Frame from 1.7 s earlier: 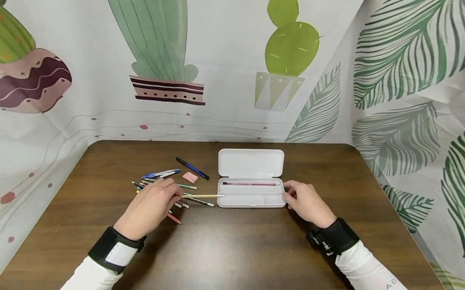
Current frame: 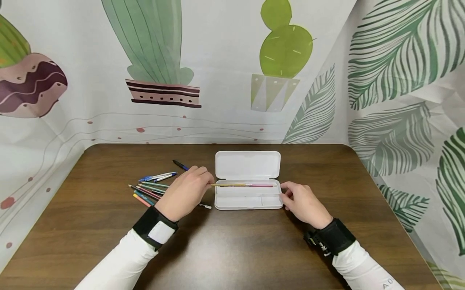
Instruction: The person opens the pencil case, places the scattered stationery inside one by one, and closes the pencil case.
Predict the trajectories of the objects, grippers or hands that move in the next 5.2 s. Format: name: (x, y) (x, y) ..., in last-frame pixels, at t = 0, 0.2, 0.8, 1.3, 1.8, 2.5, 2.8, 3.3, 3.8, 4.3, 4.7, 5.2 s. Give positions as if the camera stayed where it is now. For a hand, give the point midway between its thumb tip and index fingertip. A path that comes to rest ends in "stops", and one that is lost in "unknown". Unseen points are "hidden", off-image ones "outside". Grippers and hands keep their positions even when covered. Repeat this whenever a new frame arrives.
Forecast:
yellow pencil: (221, 184) (227, 184) (238, 183) (246, 183) (248, 188) stops
left hand: (208, 185) (212, 184) (224, 182) (232, 183) (236, 185) (236, 184) (235, 184) (224, 182) (210, 185) (187, 188) (171, 193) (151, 200)

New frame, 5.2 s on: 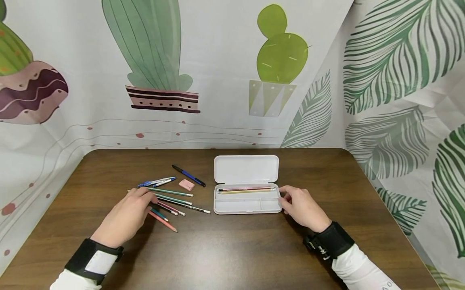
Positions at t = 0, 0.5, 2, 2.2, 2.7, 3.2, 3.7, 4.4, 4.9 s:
coral-orange pencil: (156, 217) (155, 217) (159, 220) (161, 219) (167, 212) (174, 209) (181, 205) (191, 200) (199, 196)
left hand: (150, 205) (146, 209) (147, 215) (149, 215) (155, 210) (160, 207) (166, 204) (177, 199) (184, 196)

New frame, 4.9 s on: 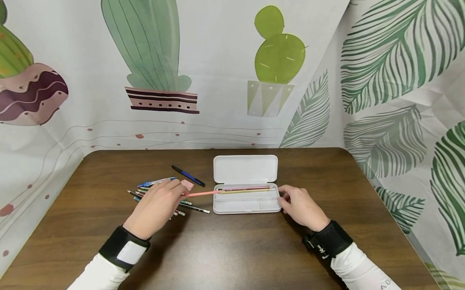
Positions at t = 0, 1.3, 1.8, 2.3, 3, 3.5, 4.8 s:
coral-orange pencil: (196, 194) (217, 189) (228, 188) (235, 187) (245, 188) (248, 191) (248, 193)
left hand: (184, 196) (207, 191) (212, 188) (229, 185) (231, 188) (236, 191) (236, 191)

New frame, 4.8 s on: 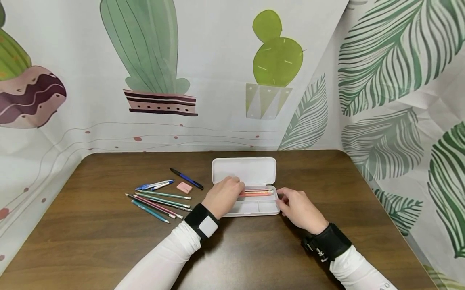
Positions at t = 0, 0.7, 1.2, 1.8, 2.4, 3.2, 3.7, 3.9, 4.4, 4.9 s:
left hand: (234, 193) (228, 193) (218, 196) (193, 197) (161, 200) (144, 207) (144, 210) stops

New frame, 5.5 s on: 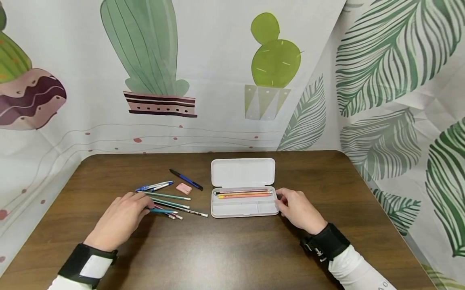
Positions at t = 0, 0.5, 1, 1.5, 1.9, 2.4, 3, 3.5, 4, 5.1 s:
teal-blue pencil: (156, 210) (161, 207) (168, 202) (175, 201) (182, 199) (190, 196) (200, 194) (209, 193) (221, 193) (238, 192)
left hand: (149, 210) (153, 208) (160, 203) (165, 201) (172, 199) (183, 196) (192, 195) (201, 194) (209, 192) (227, 192)

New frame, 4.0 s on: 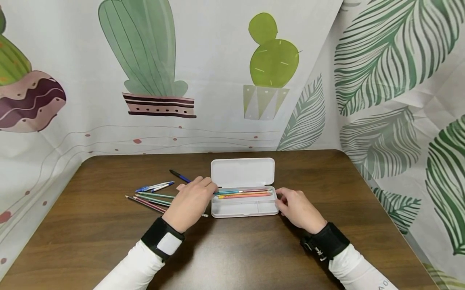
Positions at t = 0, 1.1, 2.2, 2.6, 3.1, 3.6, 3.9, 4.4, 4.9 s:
teal-blue pencil: (220, 193) (237, 192) (249, 194) (249, 197) stops
left hand: (209, 192) (226, 192) (241, 195) (243, 197) (243, 198) (244, 198) (242, 197) (236, 196) (230, 195)

